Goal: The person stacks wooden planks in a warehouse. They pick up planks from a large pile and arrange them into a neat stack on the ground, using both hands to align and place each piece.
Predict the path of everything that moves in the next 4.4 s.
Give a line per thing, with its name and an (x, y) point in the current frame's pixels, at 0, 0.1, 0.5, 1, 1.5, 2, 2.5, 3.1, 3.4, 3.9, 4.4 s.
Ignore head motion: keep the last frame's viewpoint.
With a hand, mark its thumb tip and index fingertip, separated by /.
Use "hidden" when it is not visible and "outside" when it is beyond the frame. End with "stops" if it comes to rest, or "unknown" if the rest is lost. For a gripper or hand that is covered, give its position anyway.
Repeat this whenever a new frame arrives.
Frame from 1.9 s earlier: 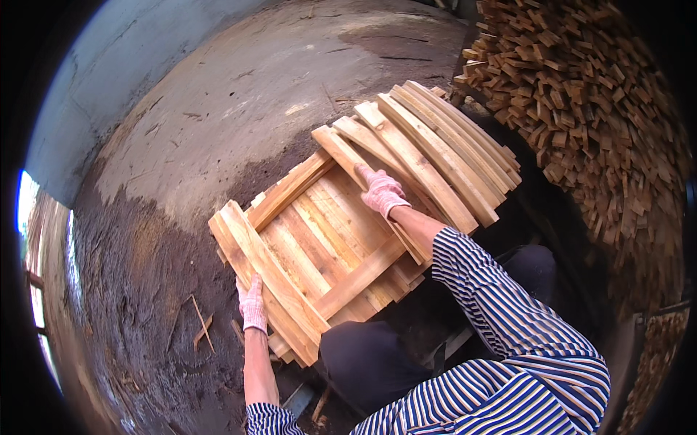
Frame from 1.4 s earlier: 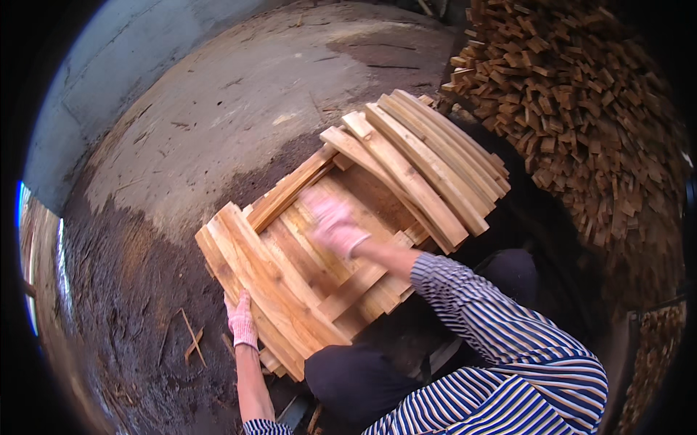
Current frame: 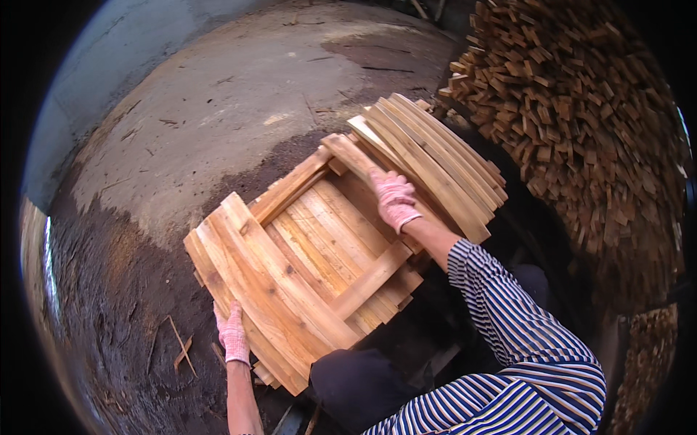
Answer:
brownish wooden plank: (381, 187) (382, 211) (381, 214) (305, 260) stops
narrow pale wooden plank: (401, 170) (401, 170) (401, 170) (401, 170) (400, 208) (377, 234) (377, 234) (377, 234) hidden hidden hidden
golden wooden plank: hidden hidden hidden hidden (414, 178) (415, 185) (410, 186) (375, 225) (323, 244) stops
light tan wooden plank: hidden hidden hidden hidden hidden hidden (419, 177) (419, 177) (419, 177) (422, 171) (334, 231)
right hand: (384, 187)/(380, 170) (374, 201)/(373, 182) (366, 219)/(365, 189) (349, 197)/(356, 162) (384, 200)/(384, 184) (408, 185)/(414, 159) (408, 186)/(406, 172) (367, 247)/(368, 207) (314, 253)/(318, 225) (418, 171)/(416, 162) (333, 223)/(330, 224)

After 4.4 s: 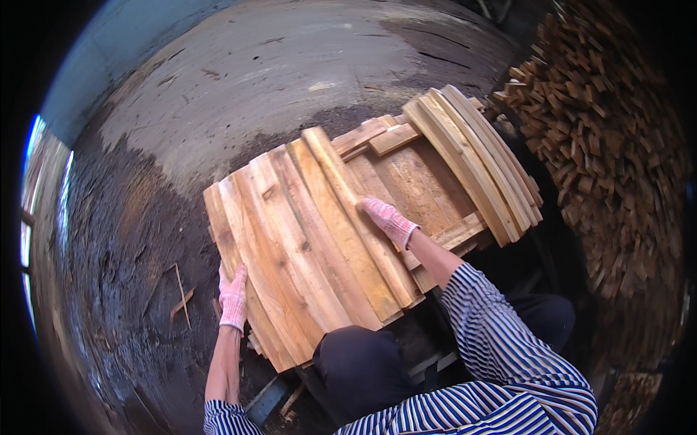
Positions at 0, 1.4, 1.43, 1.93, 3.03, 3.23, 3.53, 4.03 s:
yellowish speckled wooden plank: (462, 172) (475, 176) (465, 171) (426, 196) (380, 211) stops
pinkish wooden plank: hidden hidden hidden (478, 173) (478, 173) (488, 168) (469, 175) (466, 198)
cream wooden plank: hidden hidden hidden hidden (490, 165) (490, 165) (471, 161) (446, 170)
left hand: (245, 264)/(231, 256) (253, 246)/(218, 242) (245, 251)/(210, 247) (237, 254)/(211, 249) (229, 262)/(204, 258) (244, 247)/(217, 242) (233, 259)/(209, 253) (231, 257)/(209, 251)
right hand: (362, 206)/(358, 206) (474, 177)/(475, 161) (465, 177)/(464, 161) (414, 212)/(412, 184) (366, 196)/(367, 175) (471, 161)/(471, 142) (446, 181)/(451, 166) (437, 175)/(438, 148)

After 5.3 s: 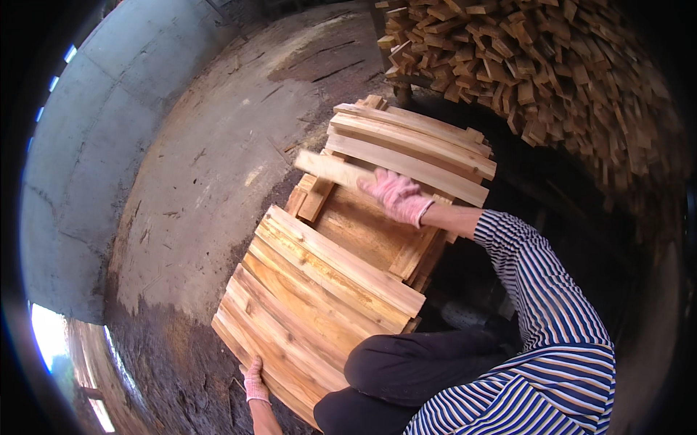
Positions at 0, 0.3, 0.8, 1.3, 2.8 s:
cream wooden plank: (376, 186) (404, 171) (348, 237) stops
slim pinkish wooden plank: (417, 133) (417, 133) (417, 133) (401, 120) (369, 223)
beige wooden plank: hidden hidden (403, 154) (403, 154) (413, 139)
right hand: (372, 191)/(376, 179) (400, 169)/(389, 161) (345, 209)/(343, 196) (409, 115)/(411, 109) (381, 149)/(388, 137)

